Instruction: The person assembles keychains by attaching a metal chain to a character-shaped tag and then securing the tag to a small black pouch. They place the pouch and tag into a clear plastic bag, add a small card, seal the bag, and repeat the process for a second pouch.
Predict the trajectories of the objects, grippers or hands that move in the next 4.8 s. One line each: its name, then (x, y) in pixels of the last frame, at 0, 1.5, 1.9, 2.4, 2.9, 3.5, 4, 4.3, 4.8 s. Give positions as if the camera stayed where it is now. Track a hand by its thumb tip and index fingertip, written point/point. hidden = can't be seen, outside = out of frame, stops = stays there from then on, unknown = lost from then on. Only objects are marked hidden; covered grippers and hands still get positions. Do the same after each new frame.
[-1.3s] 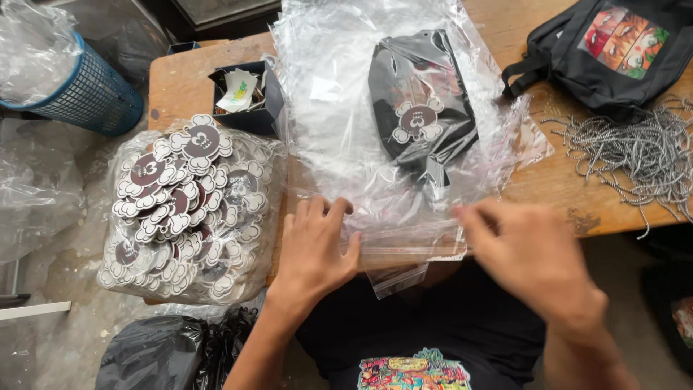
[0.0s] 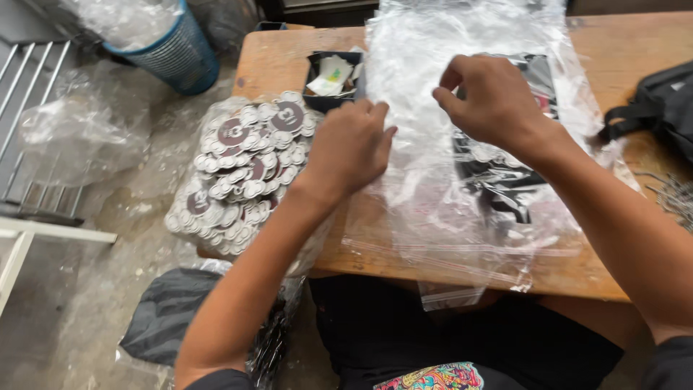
clear plastic bag: (466, 152) (485, 141) (498, 132) (504, 117) (504, 114) (492, 116) (524, 120) (521, 112) (498, 110)
small white card with green logo: (331, 76) (578, 280) (545, 200) (514, 127) (521, 111) (537, 111) stops
left hand: (394, 130)/(379, 122) (480, 212)/(492, 208) (541, 197)/(536, 196) (534, 182)/(545, 189) (524, 195)/(548, 200) (478, 216)/(477, 180) (514, 198)/(512, 183) (578, 188)/(609, 158) (563, 175)/(554, 105)
right hand: (435, 93)/(447, 91) (582, 304)/(586, 299) (496, 229)/(493, 213) (475, 213)/(474, 195) (468, 213)/(466, 199) (479, 225)/(491, 192) (559, 186)/(588, 196) (559, 156)/(587, 152) (492, 188)/(495, 170)

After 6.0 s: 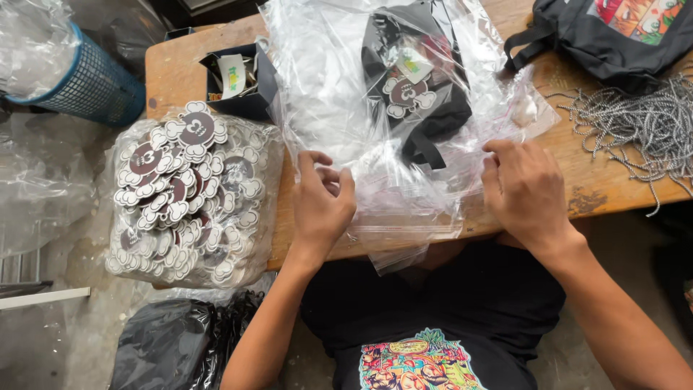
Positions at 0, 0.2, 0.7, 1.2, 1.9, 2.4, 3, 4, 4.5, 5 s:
clear plastic bag: (390, 95) (387, 88) (389, 95) (390, 98) (390, 104) (391, 104) (393, 106) (393, 99) (398, 82) (398, 73)
small white card with green logo: (413, 64) (413, 64) (413, 64) (413, 64) (413, 64) (413, 64) (413, 64) (408, 80) (408, 67) (404, 62)
left hand: (350, 173)/(330, 164) (333, 168)/(328, 162) (332, 167)/(324, 168) (329, 216)/(353, 166) (348, 220)/(378, 179) (351, 222)/(379, 169) (348, 200)/(355, 197) (305, 198)/(358, 166) (325, 126)/(335, 138) (302, 106)/(311, 122)
right hand: (490, 159)/(486, 149) (499, 152)/(502, 142) (483, 147)/(516, 145) (489, 164)/(482, 142) (491, 178)/(471, 161) (511, 137)/(488, 129) (515, 138)/(491, 127) (493, 156)/(471, 145) (514, 69)/(507, 81) (525, 41)/(517, 64)

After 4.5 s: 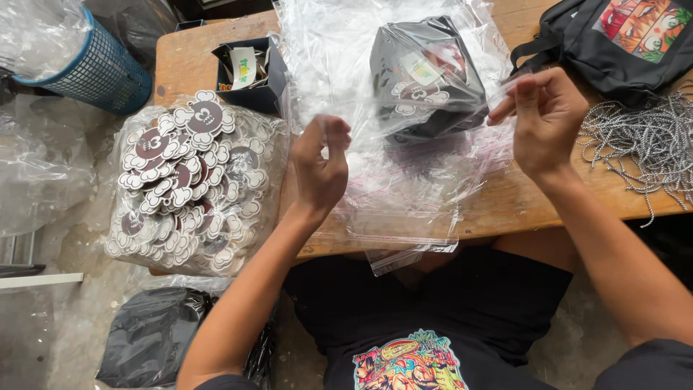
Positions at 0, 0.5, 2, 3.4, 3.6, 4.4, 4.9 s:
black pouch with anime print: (428, 78) (428, 79) (413, 83) (406, 78) (402, 68) (103, 343) (151, 352)
clear plastic bag: (409, 85) (410, 77) (402, 88) (396, 86) (398, 73) (110, 350) (150, 348)
small white card with green logo: (420, 70) (417, 65) (406, 78) (402, 76) hidden hidden hidden
left hand: (336, 122)/(345, 135) (315, 102)/(322, 118) (417, 149)/(385, 99) (397, 148)/(348, 101) (367, 104)/(303, 59) outside (110, 369)/(87, 374)
right hand: (522, 78)/(514, 90) (534, 52)/(524, 74) (471, 79)/(482, 95) (420, 133)/(395, 107) (429, 94)/(419, 66) (171, 332)/(163, 300) (177, 348)/(214, 305)

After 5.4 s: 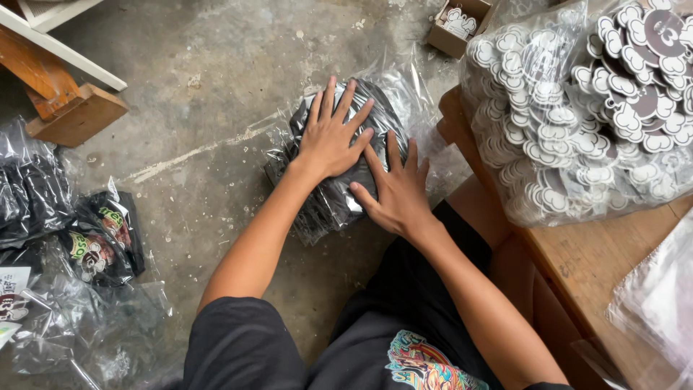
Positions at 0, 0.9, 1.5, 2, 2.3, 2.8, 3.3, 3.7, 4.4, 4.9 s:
black pouch with anime print: (352, 141) (382, 142) (410, 150) stops
clear plastic bag: (357, 135) (382, 139) (410, 150) stops
left hand: (372, 132)/(371, 103) (418, 120)/(409, 122) outside outside outside outside outside (692, 308)/outside (662, 316)/outside outside
right hand: (352, 185)/(364, 143) (413, 189)/(422, 163) outside outside outside outside outside outside outside outside

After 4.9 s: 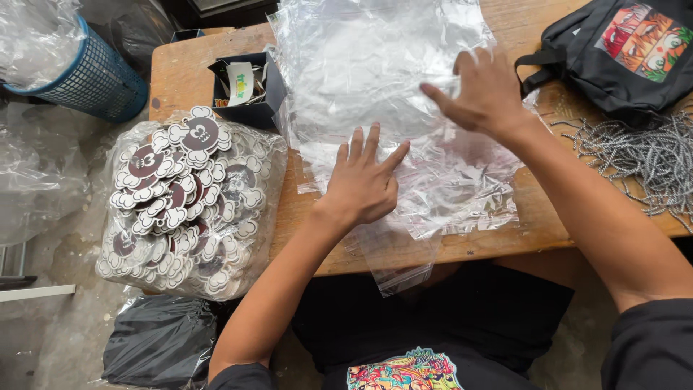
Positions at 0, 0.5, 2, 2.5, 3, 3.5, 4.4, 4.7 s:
black pouch with anime print: (626, 54) (626, 54) (626, 54) (626, 54) (656, 44) (673, 24) (393, 108) (413, 82)
stack of clear plastic bags: (395, 114) (401, 110) (395, 126) (400, 115) (380, 53) stops
left hand: (395, 177)/(408, 139) (404, 163)/(402, 118) (412, 296)/(414, 236) (399, 183)/(398, 145) (599, 66)/(597, 36) (636, 41)/outside (361, 69)/(353, 61) (354, 82)/(347, 74)
right hand: (418, 87)/(458, 79) (455, 14)/(460, 20) (459, 167)/(461, 136) (431, 141)/(441, 101) (680, 41)/outside outside (427, 89)/(426, 76) (481, 41)/(459, 57)

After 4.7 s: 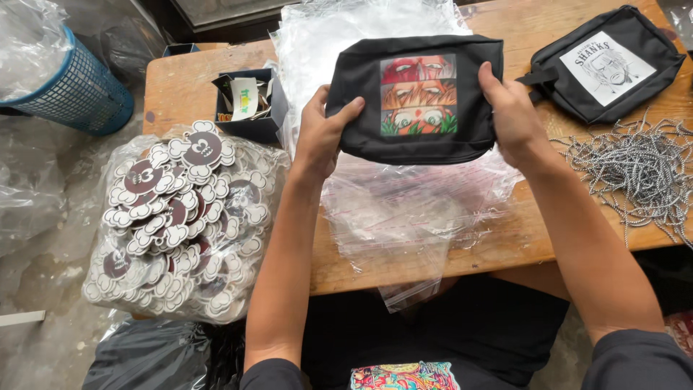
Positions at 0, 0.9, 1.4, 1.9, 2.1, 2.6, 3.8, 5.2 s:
black pouch with anime print: (417, 100) (411, 151) stops
skull-shaped tag: (202, 148) (202, 148) (202, 148) (202, 148) (202, 148) (202, 148) (202, 148) (396, 94)
metal ball chain: hidden hidden hidden hidden hidden (652, 117) (430, 137) (445, 83)
left hand: (362, 99)/(353, 91) (365, 109)/(351, 110) (375, 118)/(352, 89) (588, 161)/(585, 151) (630, 156)/(619, 152) (632, 130)/(627, 135) (374, 150)/(366, 150) (398, 78)/(396, 83)
right hand: (484, 63)/(460, 78) (420, 133)/(436, 116) (454, 103)/(468, 111) (660, 122)/(657, 132) (674, 116)/(675, 118) (684, 89)/(689, 104) (403, 90)/(399, 73) (433, 65)/(440, 70)

